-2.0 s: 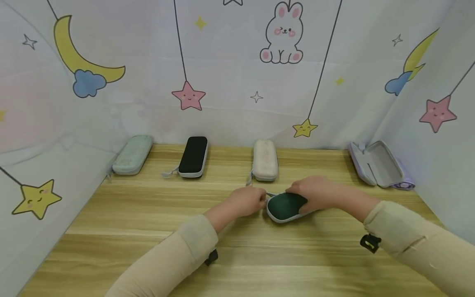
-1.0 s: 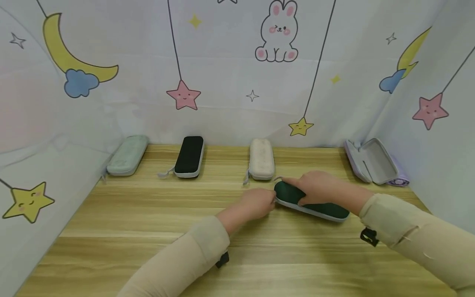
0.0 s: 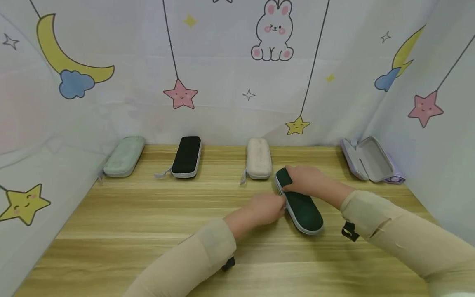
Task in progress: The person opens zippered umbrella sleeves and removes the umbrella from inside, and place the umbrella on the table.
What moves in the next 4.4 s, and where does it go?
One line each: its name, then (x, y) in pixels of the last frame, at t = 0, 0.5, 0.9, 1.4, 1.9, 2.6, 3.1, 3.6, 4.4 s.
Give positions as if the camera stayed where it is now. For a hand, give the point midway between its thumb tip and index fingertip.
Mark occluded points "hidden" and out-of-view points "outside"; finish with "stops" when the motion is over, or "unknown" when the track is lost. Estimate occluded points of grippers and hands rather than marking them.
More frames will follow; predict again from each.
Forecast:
dark green zippered case: (298, 200) (292, 201) (292, 200) (290, 199) (290, 198) (290, 204) (290, 205) (290, 208) (288, 209)
left hand: (276, 208) (269, 223) (272, 230) (267, 208) (279, 179) (286, 177) (286, 179) stops
right hand: (280, 178) (278, 178) (278, 177) (275, 211) (275, 226) (273, 239) (279, 247) (298, 250) (306, 247)

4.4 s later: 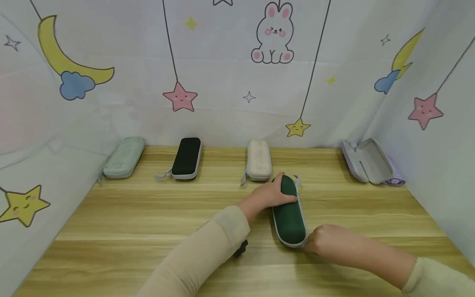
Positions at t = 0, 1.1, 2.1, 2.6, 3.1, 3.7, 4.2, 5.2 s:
dark green zippered case: (289, 211) (287, 220) (286, 217) (289, 215) (292, 214) (302, 215) (303, 215) (299, 208)
dark green folded umbrella: hidden hidden hidden hidden hidden (292, 219) (292, 218) (314, 191)
left hand: (285, 183) (283, 191) (284, 187) (274, 180) (274, 189) (274, 205) (275, 215) (274, 203)
right hand: (307, 250) (301, 209) (274, 248) (278, 252) (284, 245) (290, 221) (283, 210) (308, 183)

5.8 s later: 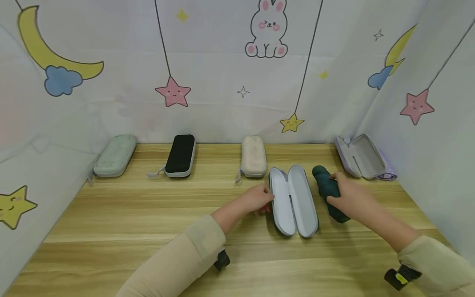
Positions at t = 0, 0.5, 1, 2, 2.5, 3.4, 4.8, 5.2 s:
dark green zippered case: (293, 201) (293, 200) (296, 197) (300, 180) (299, 166) (297, 157) stops
dark green folded umbrella: (331, 194) (319, 196) (318, 191) (320, 174) (318, 161) (315, 155) (319, 160) (319, 160)
left hand: (267, 198) (268, 195) (273, 194) (283, 178) (288, 172) (285, 163) (234, 175) (234, 177)
right hand: (321, 186) (312, 193) (310, 203) (321, 193) (313, 179) (307, 165) (246, 163) (245, 166)

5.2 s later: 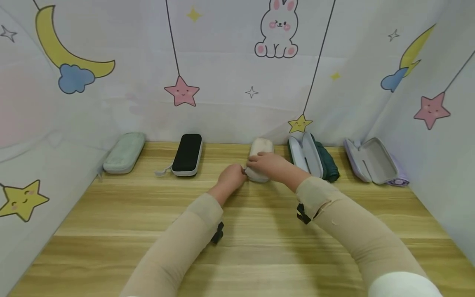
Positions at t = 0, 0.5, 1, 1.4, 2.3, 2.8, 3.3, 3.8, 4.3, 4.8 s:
cream zippered case: (260, 161) (257, 169) (254, 180) (252, 181) (253, 184) (252, 188) (250, 190) (244, 190) stops
left hand: (241, 177) (230, 183) (223, 187) (218, 186) (218, 183) (221, 186) (224, 193) (222, 212) (234, 218) (224, 190)
right hand: (252, 167) (248, 175) (245, 178) (241, 180) (233, 173) (235, 174) (234, 176) (232, 175) (235, 177) (239, 182)

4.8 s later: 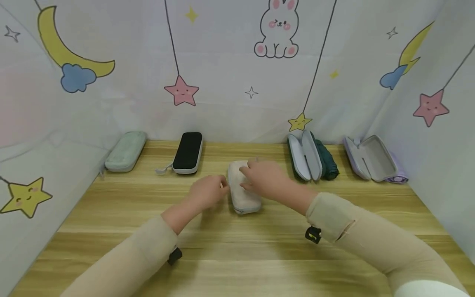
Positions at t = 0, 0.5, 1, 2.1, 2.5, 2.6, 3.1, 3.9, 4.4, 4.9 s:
left hand: (224, 187) (235, 160) (246, 162) (243, 166) stops
right hand: (239, 179) (236, 210) (236, 214) (249, 220) (263, 212) (264, 210) (260, 194) (256, 182) (239, 205) (229, 214)

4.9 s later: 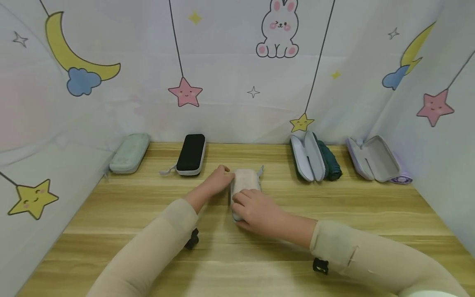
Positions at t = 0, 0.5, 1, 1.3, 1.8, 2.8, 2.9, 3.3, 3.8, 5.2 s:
cream zippered case: (246, 196) (248, 194) (254, 194) (255, 195) (258, 195) (243, 194) (240, 192) (234, 188) (235, 188) (235, 168)
cream folded umbrella: hidden (242, 199) (242, 199) (245, 198) (249, 200) (258, 172) (263, 168) (274, 179) (269, 186) (260, 172)
left hand: (228, 170) (229, 179) (229, 186) (227, 192) (232, 203) (217, 187) (215, 186) (207, 184) (232, 187) (246, 182)
right hand: (232, 215) (238, 202) (251, 197) (244, 194) (239, 194) (251, 161) (256, 158) (267, 167) (261, 175) (257, 178)

